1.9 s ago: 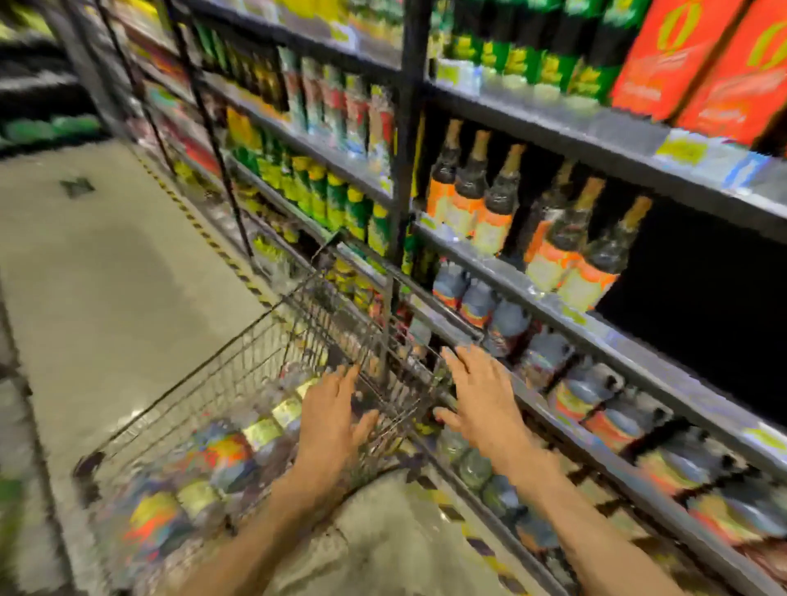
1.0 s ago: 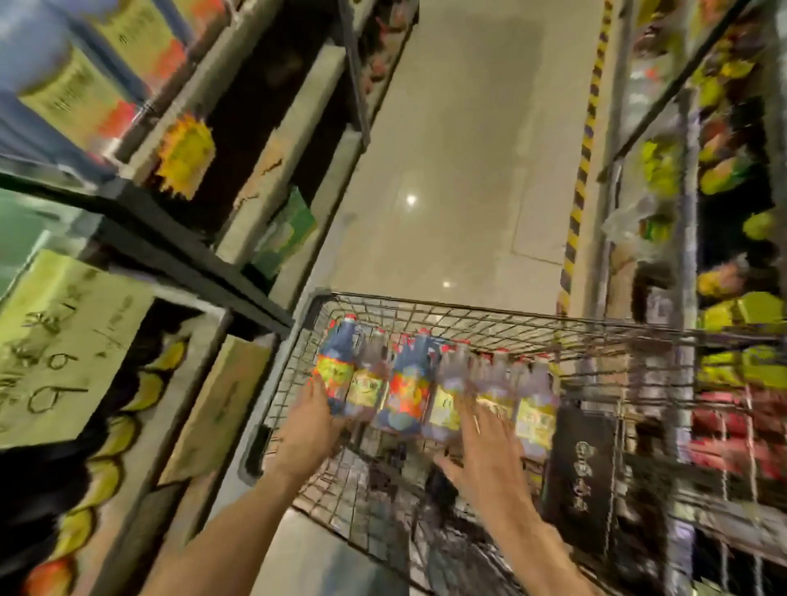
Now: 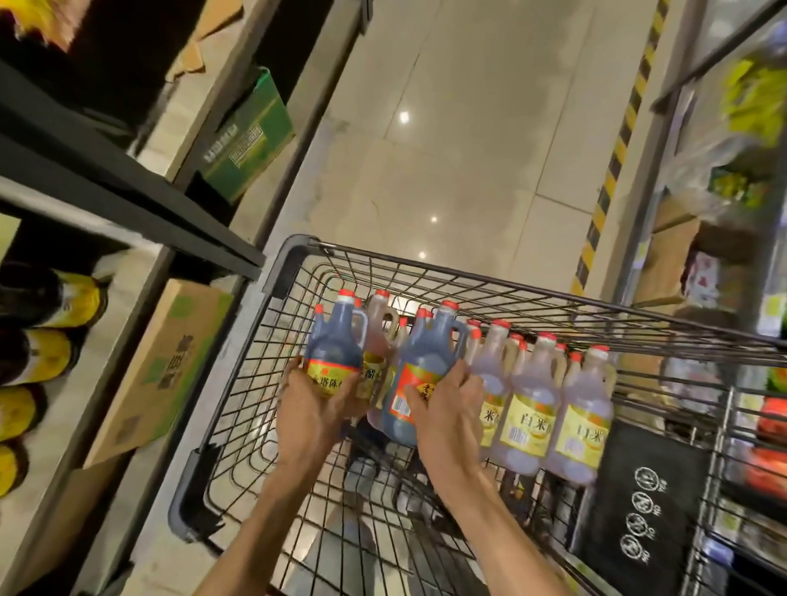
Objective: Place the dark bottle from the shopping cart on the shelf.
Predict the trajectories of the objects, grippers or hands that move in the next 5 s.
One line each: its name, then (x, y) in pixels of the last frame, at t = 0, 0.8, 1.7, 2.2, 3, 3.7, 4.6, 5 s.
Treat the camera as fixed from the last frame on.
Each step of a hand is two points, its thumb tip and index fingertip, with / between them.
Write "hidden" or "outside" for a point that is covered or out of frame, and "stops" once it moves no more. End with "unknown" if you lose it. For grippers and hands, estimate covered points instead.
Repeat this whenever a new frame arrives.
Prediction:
dark vinegar jug with yellow and red label: (333, 360) (304, 406) outside hidden hidden hidden hidden hidden
dark vinegar jug with orange label: (419, 379) (405, 367) outside hidden hidden hidden hidden hidden
left hand: (360, 374)/(315, 369) (330, 418)/(302, 399) outside unknown
right hand: (407, 383)/(460, 360) (368, 356)/(429, 364) outside unknown

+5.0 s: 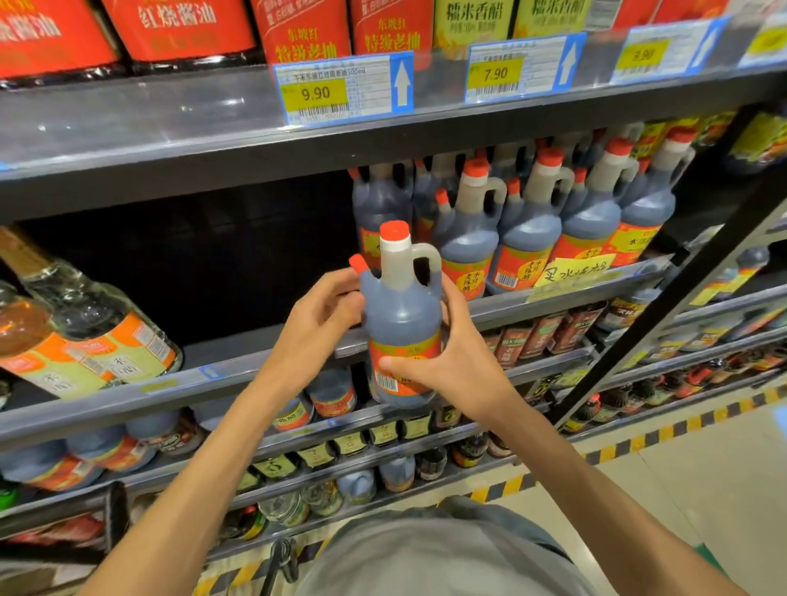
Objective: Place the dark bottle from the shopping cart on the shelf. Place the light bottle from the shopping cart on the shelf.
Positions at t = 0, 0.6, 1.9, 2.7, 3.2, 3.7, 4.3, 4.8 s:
dark vinegar jug with orange label: (402, 323) (383, 256) (399, 252) (400, 268) stops
left hand: (368, 293)/(370, 274) (404, 259)/(373, 225) (411, 264)/(379, 230) outside outside outside outside outside
right hand: (383, 362)/(437, 268) (374, 313)/(439, 230) (416, 358)/(429, 301) (271, 581)/(200, 504) outside outside outside outside

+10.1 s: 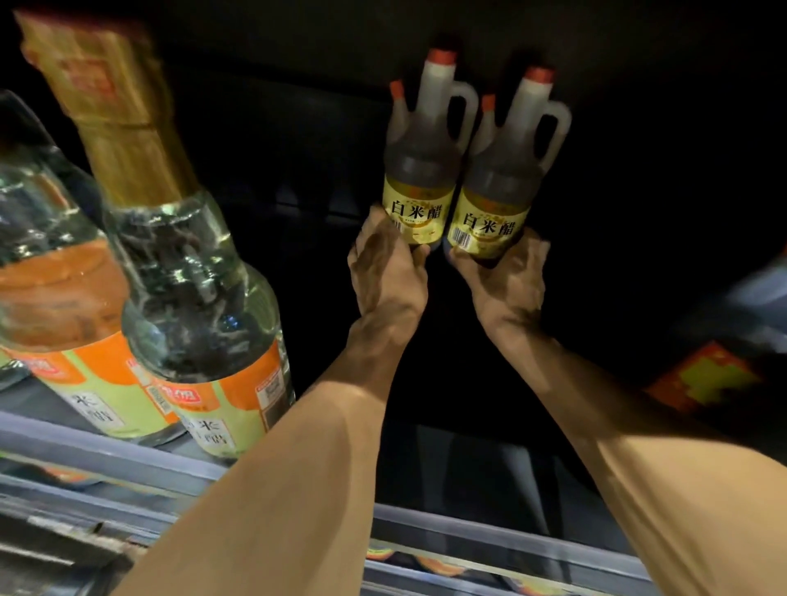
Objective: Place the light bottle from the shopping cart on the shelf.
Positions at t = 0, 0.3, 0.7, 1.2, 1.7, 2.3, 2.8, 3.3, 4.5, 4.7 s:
light vinegar jug with yellow label: (421, 170) (420, 172) (421, 175) (399, 220) stops
left hand: (419, 243)/(387, 214) (418, 243)/(388, 213) (417, 257)/(360, 201) (421, 377)/(402, 329) unknown
right hand: (454, 243)/(510, 226) (455, 245)/(516, 223) (455, 262)/(521, 228) (458, 394)/(493, 327) outside/(143, 521) unknown

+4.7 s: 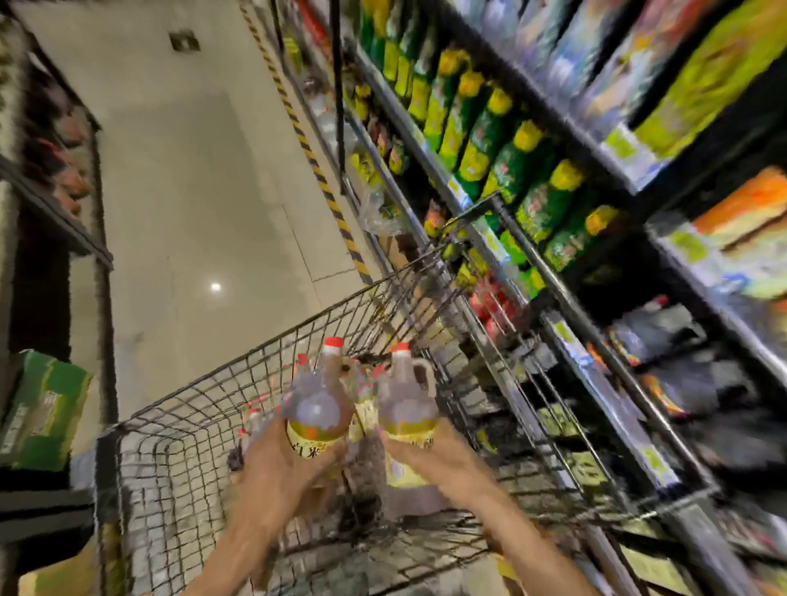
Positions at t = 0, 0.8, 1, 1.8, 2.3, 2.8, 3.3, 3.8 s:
light vinegar jug with yellow label: (317, 424) outside outside outside outside outside outside outside
light vinegar jug with yellow label: (409, 436) outside outside hidden outside outside outside outside
left hand: (349, 444)/(309, 412) outside outside outside outside outside outside outside

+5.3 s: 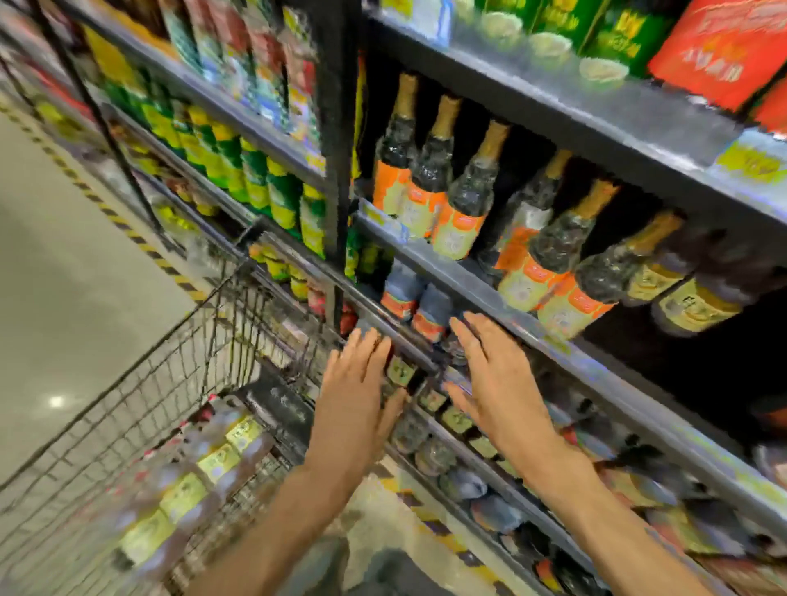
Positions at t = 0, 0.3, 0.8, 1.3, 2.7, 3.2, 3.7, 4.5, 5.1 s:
light vinegar jug with yellow label: (148, 537) (148, 537) (148, 537) (138, 532) (95, 533) (219, 403) (486, 389) (665, 309) (646, 292)
light vinegar jug with yellow label: (184, 496) (184, 496) (184, 496) (184, 496) (169, 468) (303, 385) (581, 421) (764, 436) (740, 361)
left hand: (403, 385)/(384, 337) (214, 437)/(181, 405) (124, 527)/(87, 535) (160, 519)/(145, 537) (115, 523)/(81, 534) (249, 423)/(204, 395) (525, 425)/(479, 363) (666, 343)/(653, 287) (651, 323)/(622, 275)
right hand: (446, 388)/(459, 323) (260, 418)/(255, 353) (145, 489)/(127, 442) (169, 506)/(163, 470) (142, 493)/(174, 456) (280, 411)/(301, 369) (566, 432)/(583, 398) (749, 441)/(778, 415) (719, 364)/(764, 349)

